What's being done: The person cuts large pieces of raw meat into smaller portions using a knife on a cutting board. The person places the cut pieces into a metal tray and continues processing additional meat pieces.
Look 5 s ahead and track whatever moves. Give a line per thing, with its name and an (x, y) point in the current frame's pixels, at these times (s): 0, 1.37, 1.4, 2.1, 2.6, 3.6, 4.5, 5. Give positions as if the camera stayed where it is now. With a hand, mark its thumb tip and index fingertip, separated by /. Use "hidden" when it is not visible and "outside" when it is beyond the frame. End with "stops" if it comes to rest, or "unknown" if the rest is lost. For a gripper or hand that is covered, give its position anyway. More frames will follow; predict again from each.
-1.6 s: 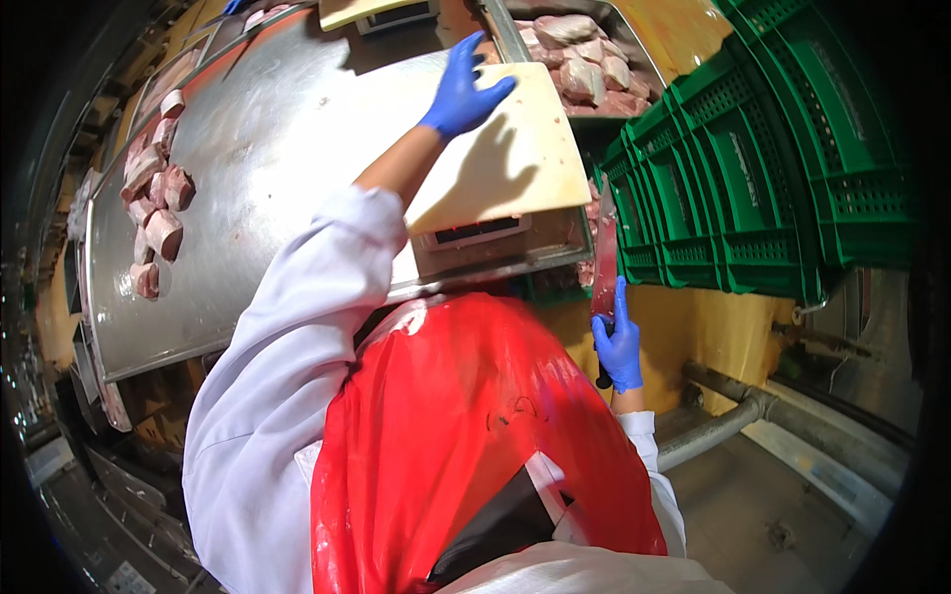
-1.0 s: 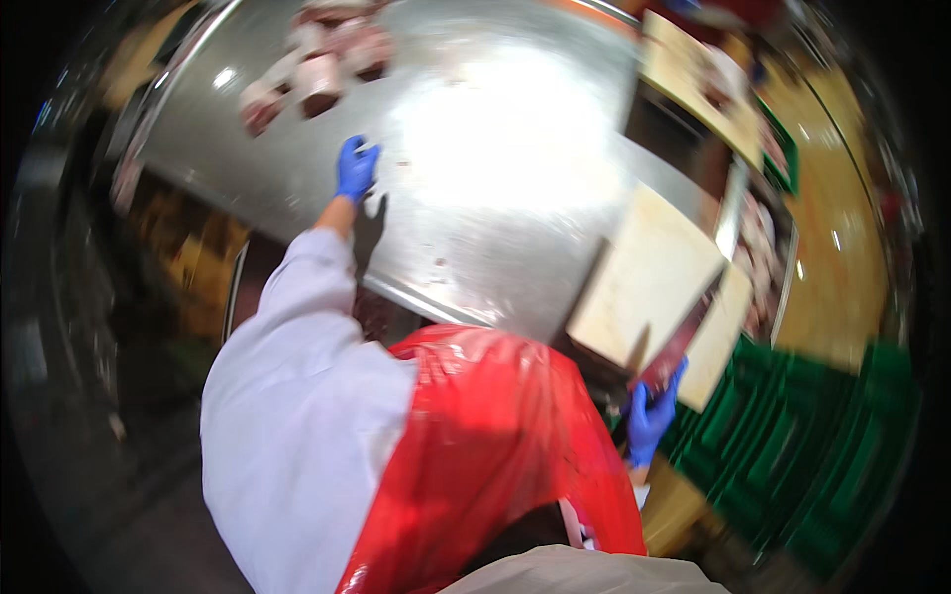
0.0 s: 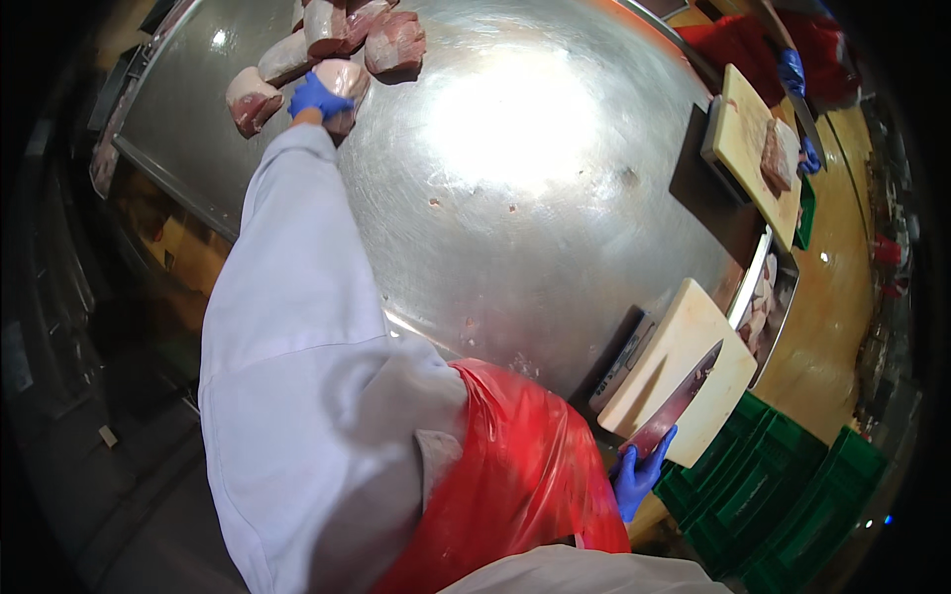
large knife with black handle: (664, 417) (675, 466) (676, 461) (660, 450) (685, 445) (666, 482) (608, 484) (697, 429)
large fat-covered meat chunk: (340, 92) (696, 445) (696, 445) (696, 445) (696, 445) (696, 424) (701, 424) (695, 406)
left hand: (351, 102)/(311, 74) (663, 378)/(678, 326) (659, 374)/(666, 317) (620, 384)/(622, 364) (624, 428)/(641, 425) (683, 408)/(689, 388) (708, 381)/(717, 363) (685, 376)/(691, 361)
right hand: (632, 450)/(674, 428) (656, 475)/(692, 465) (658, 470)/(695, 460) (660, 477)/(667, 455) (662, 461)/(698, 449) (639, 500)/(682, 486) (586, 511)/(629, 489) (681, 433)/(719, 430)

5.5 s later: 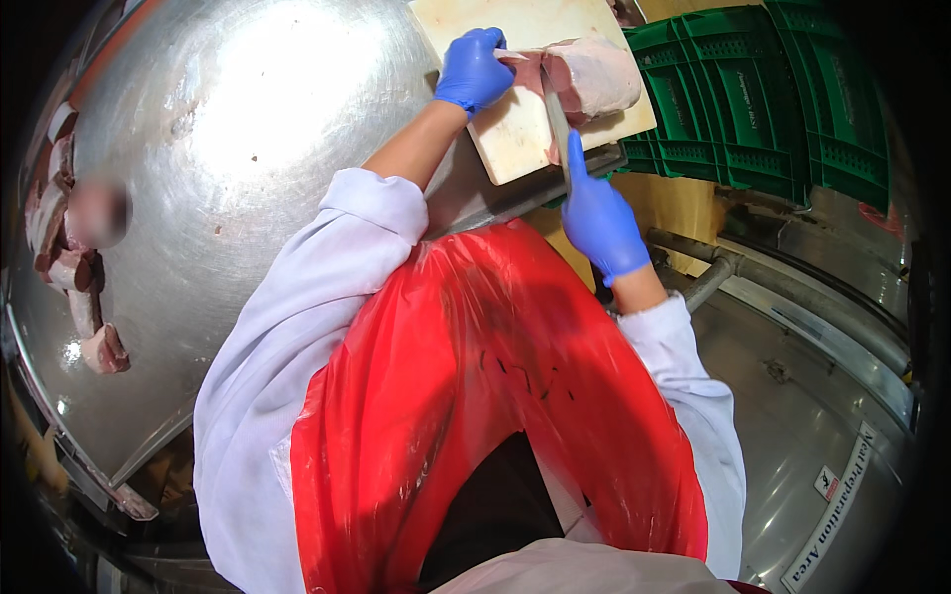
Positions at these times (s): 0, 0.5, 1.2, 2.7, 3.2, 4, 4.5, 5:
large knife with black handle: (563, 141) (607, 105) (635, 155) (632, 208) (640, 179) (583, 99) (645, 134) (587, 103)
thick pink meat strip: (553, 147) (553, 147) (553, 131) (535, 105) (271, 293) hidden hidden hidden
flat pink meat slice: (522, 68) (503, 58) (501, 58) (522, 71) (238, 266) hidden hidden hidden
left hand: (510, 60)/(500, 49) (486, 62)/(474, 53) (563, 110)/(531, 95) (538, 105)/(533, 73) (250, 273)/(232, 258) (282, 309)/(248, 341) (529, 164)/(513, 153) (558, 123)/(555, 120)
right hand: (574, 193)/(580, 132) (609, 148)/(625, 105) (644, 198)/(654, 160) (635, 250)/(651, 208) (641, 217)/(659, 176) (600, 115)/(591, 91) (664, 150)/(656, 130) (606, 113)/(598, 89)

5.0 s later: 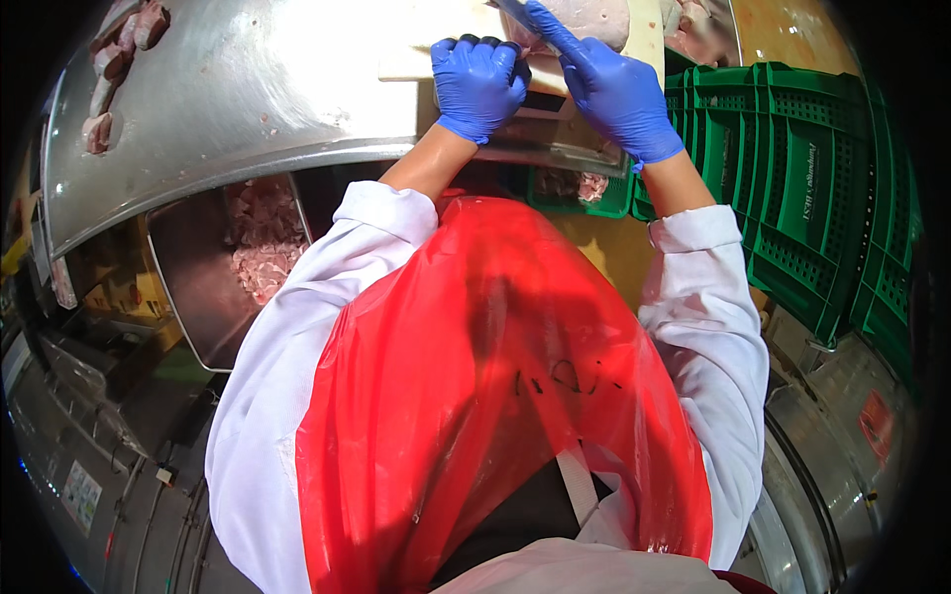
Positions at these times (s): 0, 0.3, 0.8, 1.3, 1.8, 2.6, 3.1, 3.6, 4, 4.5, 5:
large knife with black handle: (532, 22) (571, 64) (695, 145) (605, 53) (671, 44) (574, 161) outside (605, 123) (653, 164) (638, 120) (624, 61)
large fat-covered meat chunk: (585, 21) (585, 21) (585, 21) (566, 16) (591, 24) (574, 10) (586, 8) (576, 11) (576, 11) (576, 11) (585, 19)
thin meat trimming: hidden hidden hidden hidden hidden hidden hidden (505, 32) (245, 43) hidden hidden
left hand: (520, 63)/(514, 55) (522, 62)/(517, 56) outside outside (530, 24)/(539, 23) (513, 19)/(493, 6) (523, 26)/(504, 23) (466, 16)/(457, 17) (229, 54)/(225, 59) (198, 124)/(177, 115) outside
right hand: (571, 55)/outside (650, 121)/(589, 72) (684, 202)/(714, 155) (580, 43)/(628, 28) (654, 45)/(681, 27) (587, 222)/(599, 170) (539, 59)/outside (645, 196)/(618, 129) (648, 214)/(676, 173) (601, 144)/(635, 125) (588, 56)/(620, 56)

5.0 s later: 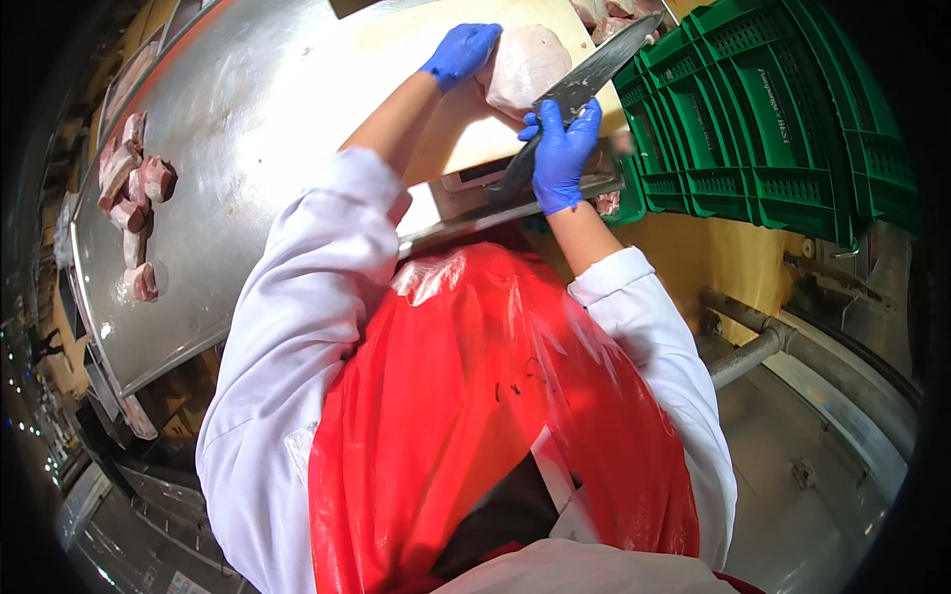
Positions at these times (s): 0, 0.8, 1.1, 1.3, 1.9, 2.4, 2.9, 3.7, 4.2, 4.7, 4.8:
large knife with black handle: (572, 92) (531, 149) (611, 171) (588, 109) (515, 119) (613, 148) (485, 83) (519, 88) (498, 68) (558, 201) (589, 206)
long pink meat strip: hidden hidden hidden hidden (460, 105) (431, 121) (440, 124) (410, 136) (406, 135) (469, 127) (469, 126)
left hand: (500, 32)/(492, 46) (380, 97)/(378, 87) (508, 94)/(478, 88) (486, 96)/(462, 101) (453, 107)/(445, 114) (398, 127)/(390, 131) (419, 128)/(388, 105) (487, 105)/(483, 100) (483, 104)/(479, 105) (459, 112)/(460, 90) (463, 133)/(459, 116)
right hand: (543, 103)/(568, 89) (559, 209)/(548, 146) (620, 220)/(631, 165) (588, 140)/(604, 80) (578, 162)/(534, 115) (657, 189)/(636, 150) (519, 141)/(500, 85) (542, 147)/(539, 87) (525, 128)/(514, 65) (589, 256)/(573, 198) (607, 271)/(611, 218)

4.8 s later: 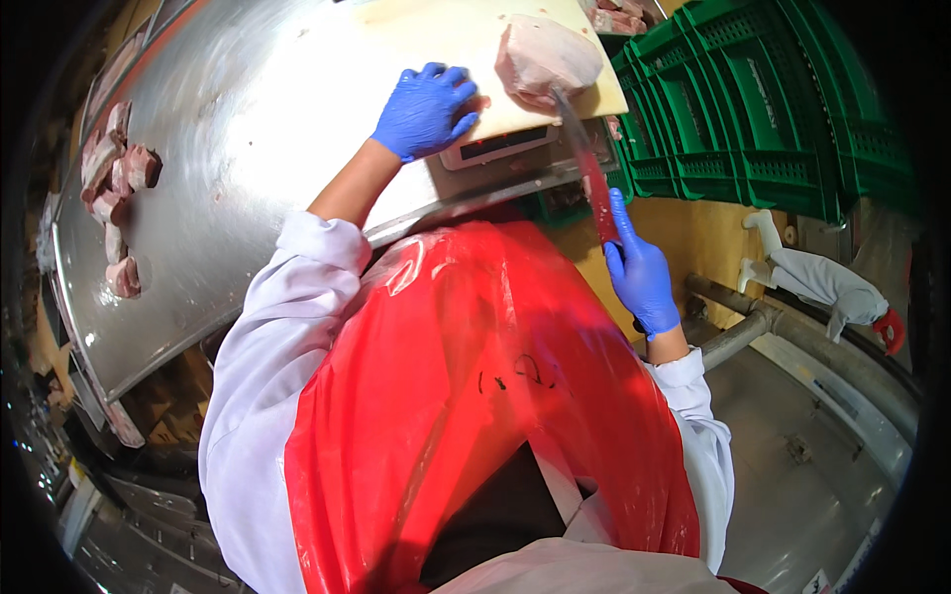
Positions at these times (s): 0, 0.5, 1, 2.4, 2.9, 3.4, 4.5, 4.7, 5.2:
large knife with black handle: (594, 181) (666, 232) (678, 208) (612, 86) (517, 90) (650, 161) (592, 51) (587, 20) (532, 95)
left hand: (471, 109)/(468, 93) (595, 87)/(569, 77) (562, 87)/(588, 64) (538, 125)/(531, 114) (526, 119)/(523, 114) (519, 114)/(514, 96) (495, 30)/(495, 20) (468, 58)/(465, 44) (416, 55)/(421, 46)
right hand: (612, 245)/(617, 192) (654, 265)/(688, 231) (660, 237)/(687, 209) (625, 125)/(629, 82) (583, 121)/(540, 90) (687, 199)/(669, 165) (562, 41)/(567, 33) (574, 16)/(574, 8) (555, 159)/(551, 100)

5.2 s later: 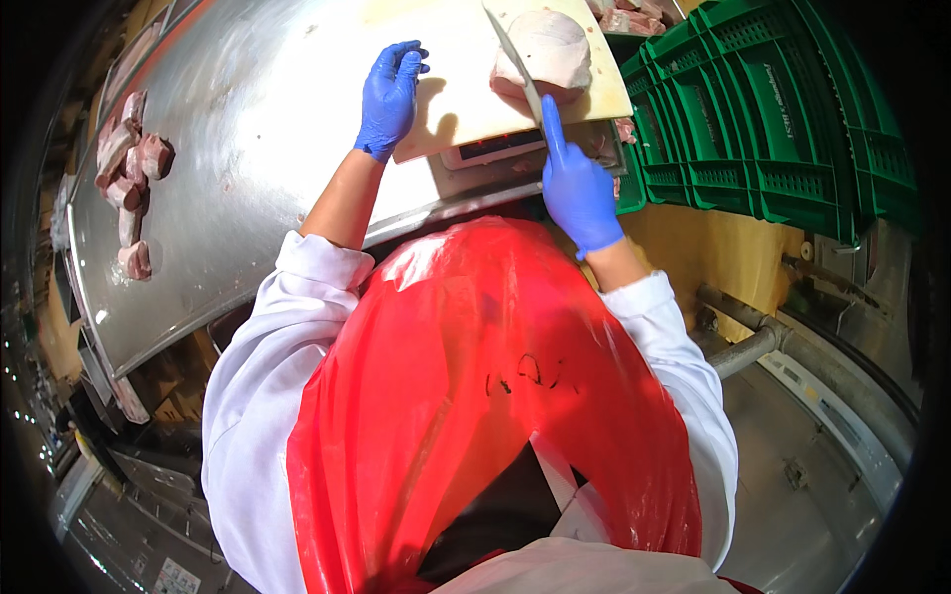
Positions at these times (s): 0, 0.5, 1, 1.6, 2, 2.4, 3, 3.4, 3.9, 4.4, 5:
large knife with black handle: (532, 97) (629, 160) (507, 72) (678, 186) (677, 167) (600, 112) (623, 94) (538, 103) (582, 63) (570, 110) (533, 86)
curved meat trimming: hidden hidden (496, 76) (535, 24) (660, 85) hidden hidden hidden hidden hidden hidden
left hand: (413, 55)/(421, 45) (516, 70)/(498, 61) (486, 75)/(469, 72) (522, 5)/(510, 6) outside (339, 77)/(337, 63) (324, 168)/(323, 156) (378, 152)/(374, 142) (550, 119)/(542, 110) (544, 126)/(539, 126) (473, 115)/(466, 115)
right hand: (555, 162)/(551, 102) (616, 205)/(652, 157) (547, 133)/(526, 75) (666, 232)/(697, 196) (663, 202)/(695, 171) (662, 129)/(617, 114) (685, 96)/(639, 92) (606, 111)/(554, 98) (608, 97)/(589, 60) (633, 140)/(586, 113) (604, 136)/(558, 95)

